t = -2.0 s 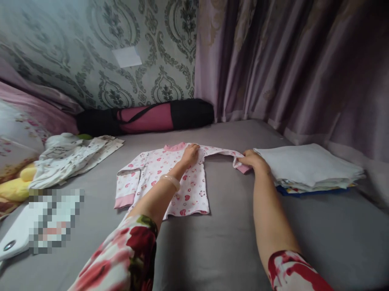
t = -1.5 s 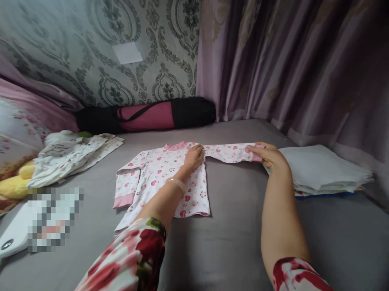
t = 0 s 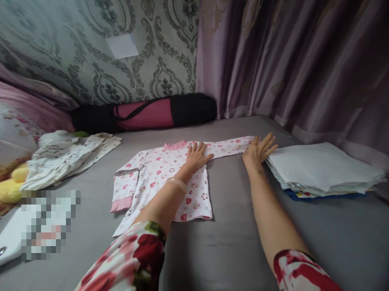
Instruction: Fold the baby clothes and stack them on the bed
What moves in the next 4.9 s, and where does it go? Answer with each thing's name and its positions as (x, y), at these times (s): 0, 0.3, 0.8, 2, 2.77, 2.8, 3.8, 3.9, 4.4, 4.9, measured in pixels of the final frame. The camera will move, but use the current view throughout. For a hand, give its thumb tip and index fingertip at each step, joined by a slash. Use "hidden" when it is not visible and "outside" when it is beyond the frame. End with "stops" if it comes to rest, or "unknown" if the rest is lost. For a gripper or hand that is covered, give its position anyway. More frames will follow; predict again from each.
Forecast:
white baby shirt with pink hearts and cuffs: (176, 179) (176, 179) (176, 179) (174, 177) (175, 178) (175, 178) (174, 181) (173, 186) (167, 187) (172, 187)
left hand: (213, 155)/(207, 145) (211, 155)/(207, 145) (212, 154)/(207, 145) (207, 217)/(203, 210) (208, 211)/(211, 212) (208, 211)/(212, 212) (224, 233)/(237, 223) (227, 239)/(242, 228) (193, 222)/(200, 213) (117, 197)/(118, 193)
right hand: (249, 146)/(256, 136) (214, 150)/(214, 143) (229, 147)/(232, 143) (209, 160)/(204, 159) (208, 158)/(204, 158) (208, 157)/(204, 158) (201, 161)/(197, 157) (192, 168)/(190, 158) (206, 154)/(208, 147) (210, 154)/(213, 147)

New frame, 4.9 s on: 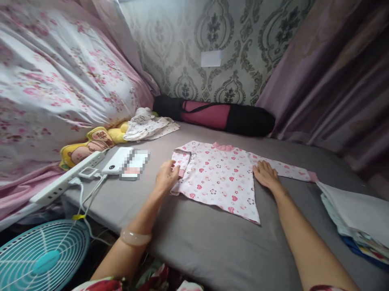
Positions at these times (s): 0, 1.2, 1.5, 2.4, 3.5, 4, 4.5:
left hand: (179, 167)/(178, 165) (191, 157)/(190, 160) (192, 155)/(193, 155) (187, 173)/(183, 172) (170, 145)/(166, 148) (171, 148)/(170, 149) (157, 133)/(157, 140)
right hand: (255, 166)/(258, 162) (227, 182)/(229, 171) unknown

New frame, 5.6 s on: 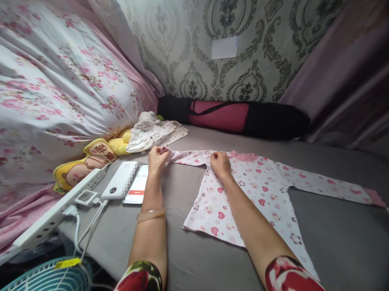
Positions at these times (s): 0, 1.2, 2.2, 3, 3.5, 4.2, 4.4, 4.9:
left hand: (169, 151)/(164, 152) (164, 147)/(165, 144) (210, 160)/(209, 154) (202, 207)/(194, 214) (208, 209)/(199, 203) (208, 221)/(195, 208) (206, 218)/(194, 208) (221, 228)/(220, 208)
right hand: (213, 155)/(212, 156) (205, 158)/(206, 151) (231, 194)/(227, 182) (302, 252)/(301, 250) (299, 251)/(291, 238) (309, 264)/(293, 241) (310, 265)/(294, 243) (319, 273)/(301, 253)

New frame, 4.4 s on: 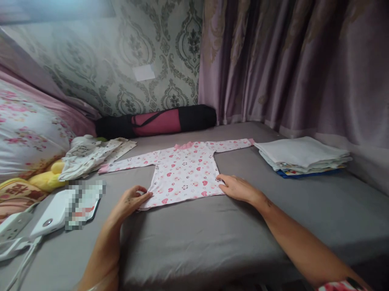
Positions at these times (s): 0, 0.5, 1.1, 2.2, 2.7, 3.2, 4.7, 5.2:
left hand: (154, 190)/(148, 193) (168, 192)/(168, 183) (159, 190)/(159, 184) (155, 186)/(154, 185) (149, 191)/(152, 188) (157, 170)/(160, 169) (178, 151)/(175, 147) (179, 150)/(175, 146)
right hand: (221, 184)/(217, 179) (224, 184)/(219, 182) (193, 173)/(191, 163) (193, 172)/(191, 163) (194, 172)/(191, 163) (193, 167)/(191, 165) (222, 198)/(209, 187) (250, 130)/(252, 129)

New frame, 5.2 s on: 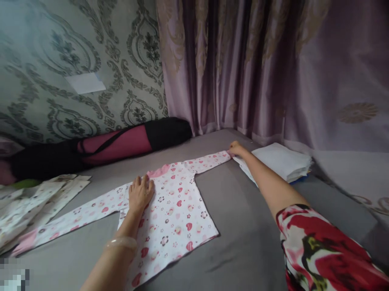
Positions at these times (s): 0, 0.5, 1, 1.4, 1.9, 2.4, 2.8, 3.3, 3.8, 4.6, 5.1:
white baby shirt with pink hearts and cuffs: (167, 210) (167, 209) (167, 207) (167, 209) (167, 208) (167, 205) (167, 210) (171, 207) (172, 207) stops
left hand: (151, 180)/(147, 175) (152, 180)/(151, 178) (156, 177)/(158, 178) (185, 168)/(186, 163) (195, 171)/(187, 161) (198, 175)/(186, 159) (187, 172)/(179, 160) (142, 177)/(143, 177) (138, 172)/(148, 175) (136, 179)/(126, 173) (134, 184)/(138, 178)

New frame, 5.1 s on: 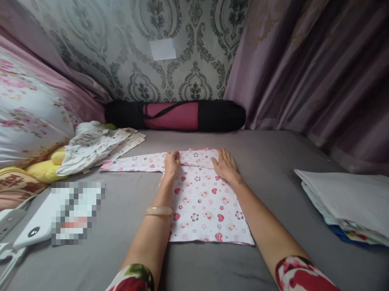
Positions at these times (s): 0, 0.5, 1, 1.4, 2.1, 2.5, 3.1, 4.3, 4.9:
left hand: (177, 157)/(181, 153) (177, 159)/(181, 154) (183, 160)/(185, 158) (179, 158)/(182, 154) (166, 157)/(170, 149) (166, 151)/(169, 148) (173, 152)/(176, 150) (184, 159)/(183, 157) (185, 159)/(184, 158)
right hand: (213, 158)/(221, 151) (214, 158)/(222, 151) (200, 162)/(203, 154) (196, 159)/(200, 152) (184, 159)/(187, 151) (172, 164)/(174, 152) (185, 155)/(191, 147) (219, 160)/(222, 152) (225, 225)/(216, 202)

